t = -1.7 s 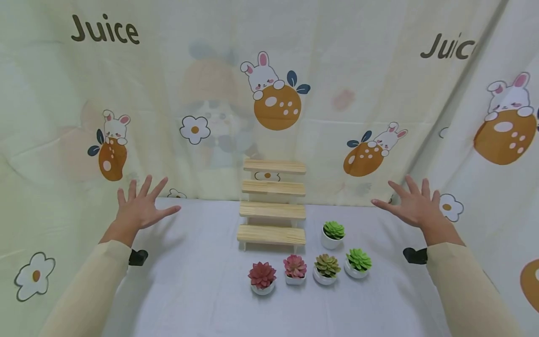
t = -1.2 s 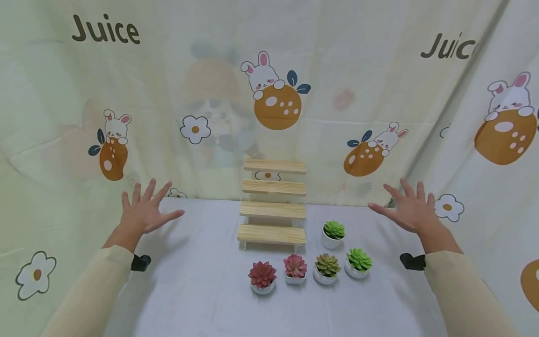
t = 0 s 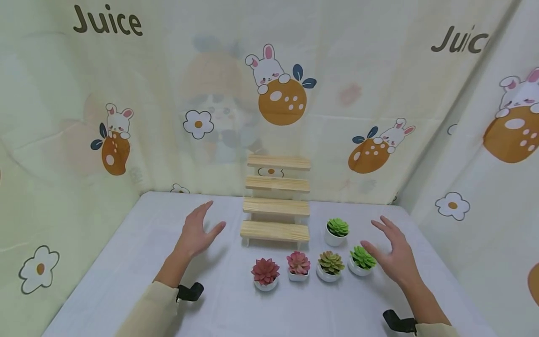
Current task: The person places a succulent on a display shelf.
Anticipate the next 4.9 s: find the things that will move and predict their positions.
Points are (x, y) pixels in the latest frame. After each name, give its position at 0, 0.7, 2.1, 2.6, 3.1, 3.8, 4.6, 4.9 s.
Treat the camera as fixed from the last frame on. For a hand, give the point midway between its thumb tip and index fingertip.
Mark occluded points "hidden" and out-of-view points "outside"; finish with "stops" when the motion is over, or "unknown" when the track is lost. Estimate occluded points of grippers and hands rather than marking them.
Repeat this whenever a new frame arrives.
bright green succulent in shallow round white pot: (362, 261) (362, 261) (362, 261) (362, 259) (357, 245) (328, 218) (299, 194) (293, 186)
left hand: (228, 212) (252, 221) (256, 223) stops
right hand: (372, 228) (366, 247) (365, 256) (365, 254) (360, 240) (333, 216) (304, 193) (299, 186)

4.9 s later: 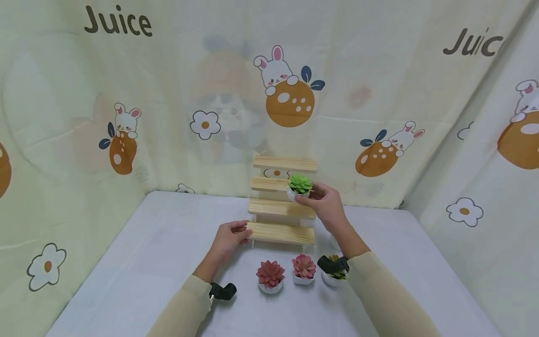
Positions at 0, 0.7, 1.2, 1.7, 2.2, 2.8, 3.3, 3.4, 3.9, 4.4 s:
bright green succulent in shallow round white pot: (300, 188) (284, 166) (279, 155) (272, 152) stops
right hand: (306, 189) (291, 169) (286, 157) (280, 154) (280, 154) (288, 158) (310, 170) (315, 173) (340, 204) (354, 224)

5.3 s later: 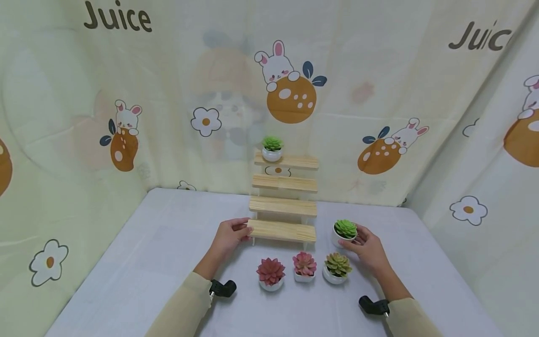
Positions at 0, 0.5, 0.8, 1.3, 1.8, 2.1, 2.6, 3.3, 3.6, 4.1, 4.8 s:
green succulent in tall round white pot: (344, 233) (346, 234) (350, 233) (349, 226) (341, 216) (334, 209) (325, 196) (315, 178) (312, 171) (307, 159) (305, 151)
right hand: (351, 230) (353, 230) (357, 228) (356, 221) (347, 211) (341, 204) (330, 193) (322, 175) (320, 168) (315, 156) (314, 148)

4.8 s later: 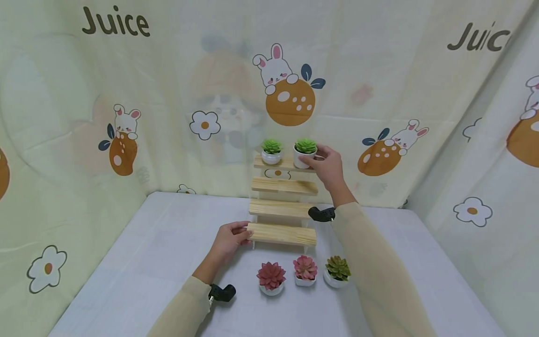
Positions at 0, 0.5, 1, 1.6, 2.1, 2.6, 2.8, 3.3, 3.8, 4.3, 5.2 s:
olive green succulent in round white pot: (338, 271) (338, 271) (338, 271) (338, 271) (338, 271) (338, 271) (338, 271) (338, 271) (338, 271) (339, 271) (329, 243)
right hand: (313, 151) (314, 151) (317, 152) (326, 174) (333, 206) (337, 240) (339, 252) (341, 261) (341, 266) (341, 266) (334, 238)

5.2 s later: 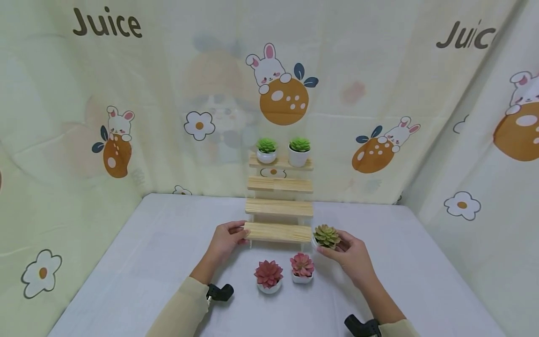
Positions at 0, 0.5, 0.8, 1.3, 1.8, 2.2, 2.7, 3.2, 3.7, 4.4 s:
olive green succulent in round white pot: (325, 241) (309, 220) (300, 212) (286, 199) (273, 187) (267, 179) stops
right hand: (329, 235) (315, 217) (306, 210) (294, 198) (281, 187) (276, 180) (274, 176) (275, 177) (283, 180) (305, 210)

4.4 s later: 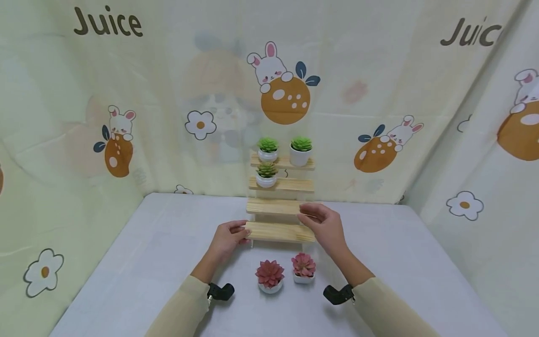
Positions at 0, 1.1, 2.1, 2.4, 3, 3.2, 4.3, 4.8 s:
pink succulent in square white pot: (304, 268) (304, 268) (303, 267) (303, 263) (303, 247) (302, 240) (300, 201) (300, 186)
right hand: (307, 209) (311, 262) (311, 265) (311, 261) (311, 245) (311, 238) (309, 200) (309, 186)

